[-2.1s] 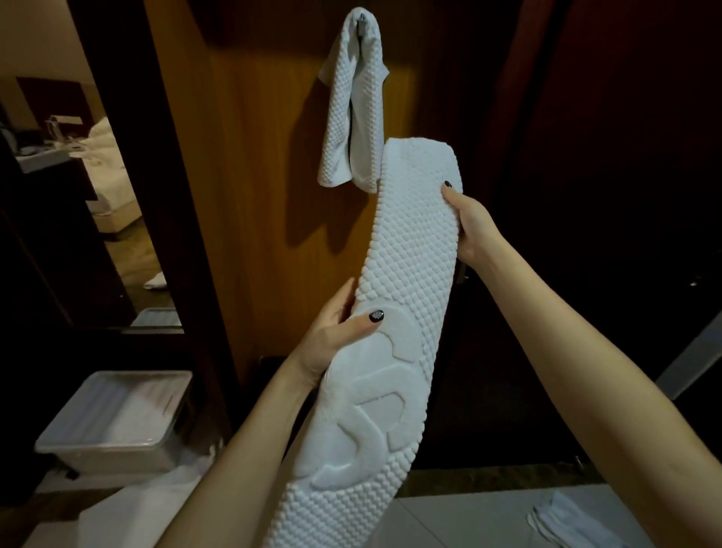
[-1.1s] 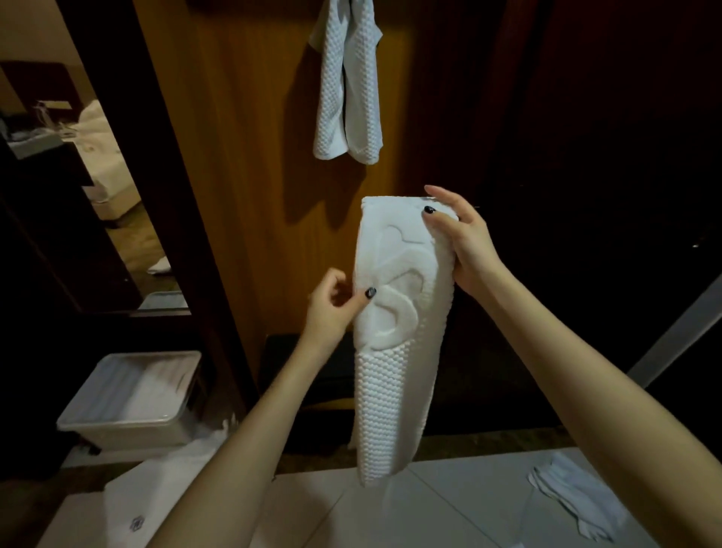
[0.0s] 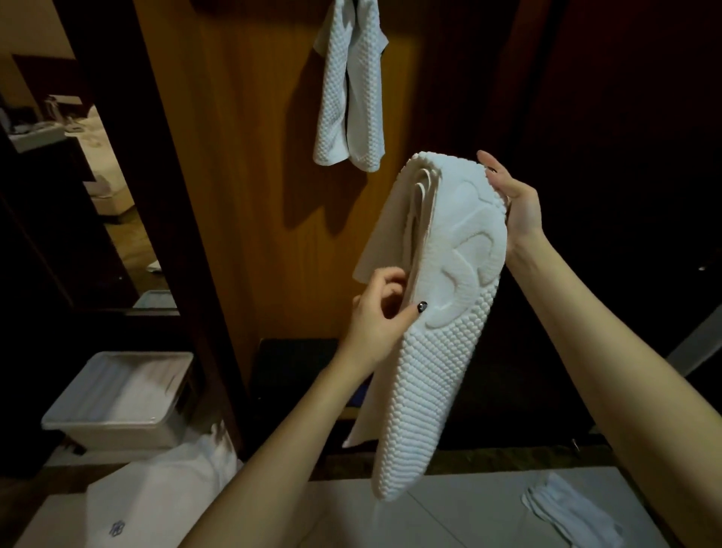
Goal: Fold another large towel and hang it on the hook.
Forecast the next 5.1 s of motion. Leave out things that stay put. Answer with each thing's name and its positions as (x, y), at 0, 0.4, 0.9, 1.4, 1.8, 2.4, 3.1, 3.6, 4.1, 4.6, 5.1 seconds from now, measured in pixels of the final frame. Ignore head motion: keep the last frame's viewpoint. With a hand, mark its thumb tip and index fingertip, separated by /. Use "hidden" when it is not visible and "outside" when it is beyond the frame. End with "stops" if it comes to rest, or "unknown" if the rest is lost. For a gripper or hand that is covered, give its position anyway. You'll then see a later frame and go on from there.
white bumpy towel with embossed letters: (446, 288) (468, 295) (459, 289) (456, 277) (423, 232) (371, 47) outside outside (313, 52) stops
left hand: (422, 302)/(412, 273) (426, 293)/(435, 295) (401, 295)/(411, 287) (417, 308)/(401, 315) (388, 248)/(388, 233) (320, 60)/(325, 56) outside unknown
right hand: (482, 179)/(476, 156) (492, 184)/(481, 164) (491, 176)/(484, 159) (495, 157)/(488, 141) (506, 129)/(521, 111) outside outside outside (399, 34)/(407, 17) (389, 89)/(389, 75) (389, 87)/(389, 81)

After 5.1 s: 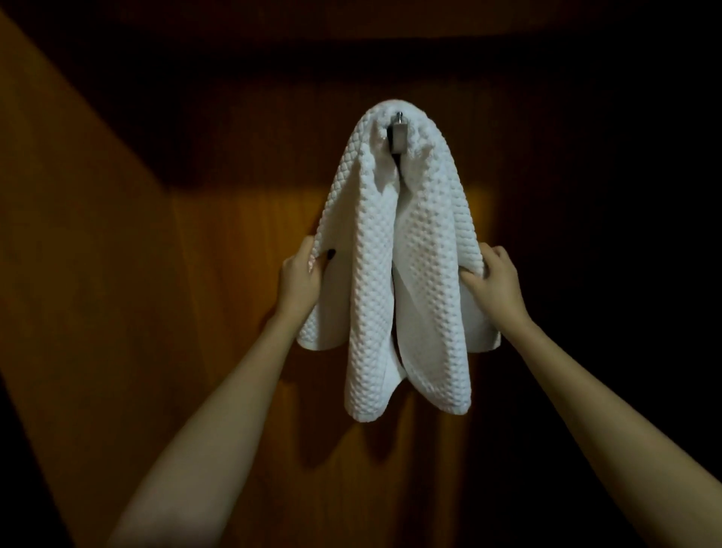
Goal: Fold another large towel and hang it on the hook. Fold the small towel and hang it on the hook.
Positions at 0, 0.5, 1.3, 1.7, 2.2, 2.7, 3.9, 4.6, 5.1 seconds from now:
white bumpy towel with embossed letters: (334, 232) (341, 240) (322, 356) stops
left hand: (324, 251)/(326, 247) (325, 295)/(331, 285) outside outside outside outside outside outside outside
right hand: (456, 266)/(457, 257) (466, 280)/(440, 279) outside outside outside outside outside outside outside

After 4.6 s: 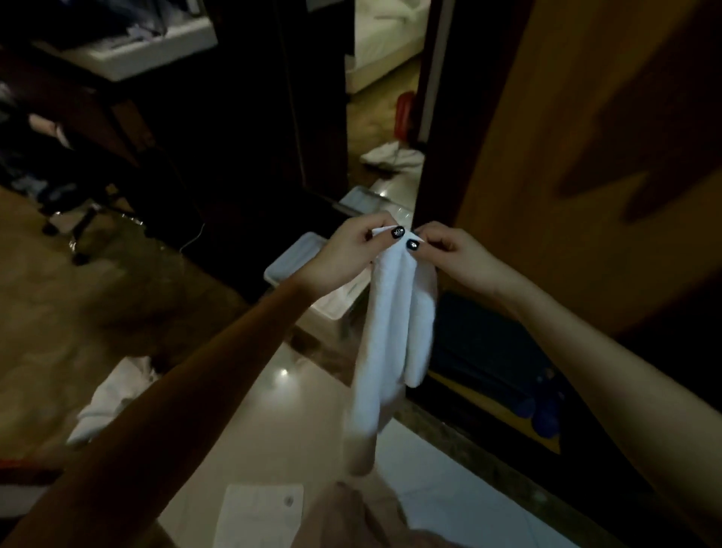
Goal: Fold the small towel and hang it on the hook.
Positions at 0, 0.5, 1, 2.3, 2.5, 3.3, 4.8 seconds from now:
small white towel with flower logo: (387, 328) (593, 292) outside outside outside outside outside
left hand: (396, 233)/(394, 249) (694, 89)/(675, 129) outside outside outside outside outside
right hand: (409, 247)/(410, 263) (654, 250)/(647, 254) outside outside outside outside outside

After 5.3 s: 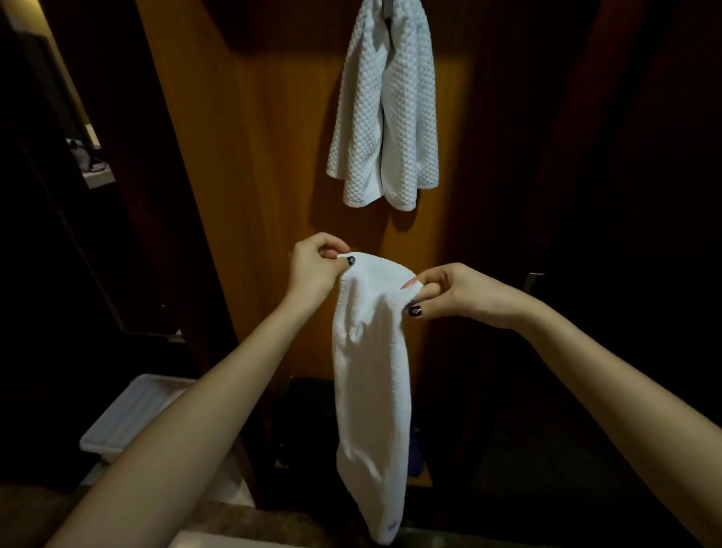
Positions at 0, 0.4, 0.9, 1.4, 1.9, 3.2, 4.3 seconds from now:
small white towel with flower logo: (372, 384) (374, 365) (371, 359) (378, 321) (410, 307) (429, 271) (432, 243)
left hand: (348, 259)/(347, 251) (370, 246)/(367, 230) (366, 237)/(369, 215) (329, 197)/(347, 199) (392, 160)/(400, 143) (400, 230)/(401, 242) (416, 250)/(403, 249)
right hand: (410, 312)/(402, 302) (370, 258)/(386, 259) (369, 237)/(384, 238) (395, 188)/(406, 187) (430, 145)/(480, 83) (457, 126)/(458, 75) (468, 94)/(470, 41)

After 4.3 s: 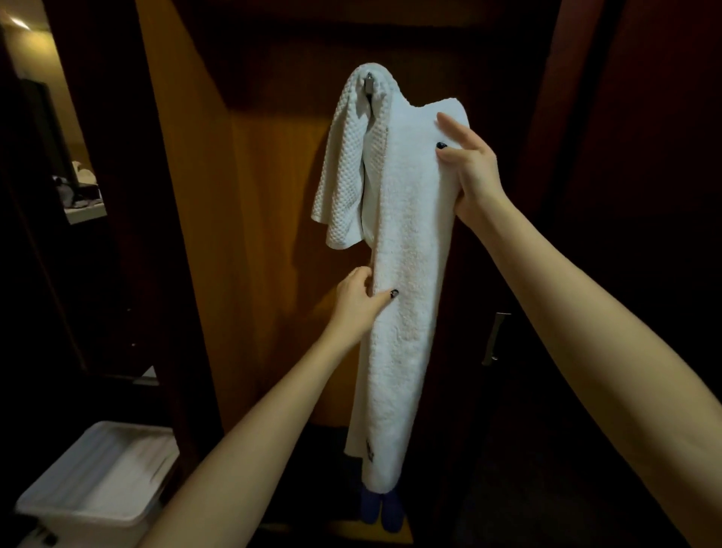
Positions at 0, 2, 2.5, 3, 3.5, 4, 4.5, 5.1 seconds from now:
small white towel with flower logo: (406, 282) (345, 52) (351, 74) (336, 95) (317, 146) (314, 128) (320, 153) (323, 144)
right hand: (434, 159)/(433, 119) (451, 61)/(467, 52) (454, 100)/(451, 100) (451, 132)/(445, 137) (386, 65)/(385, 68) (393, 76)/(390, 79) (396, 81)/(389, 81) (412, 120)/(400, 124)

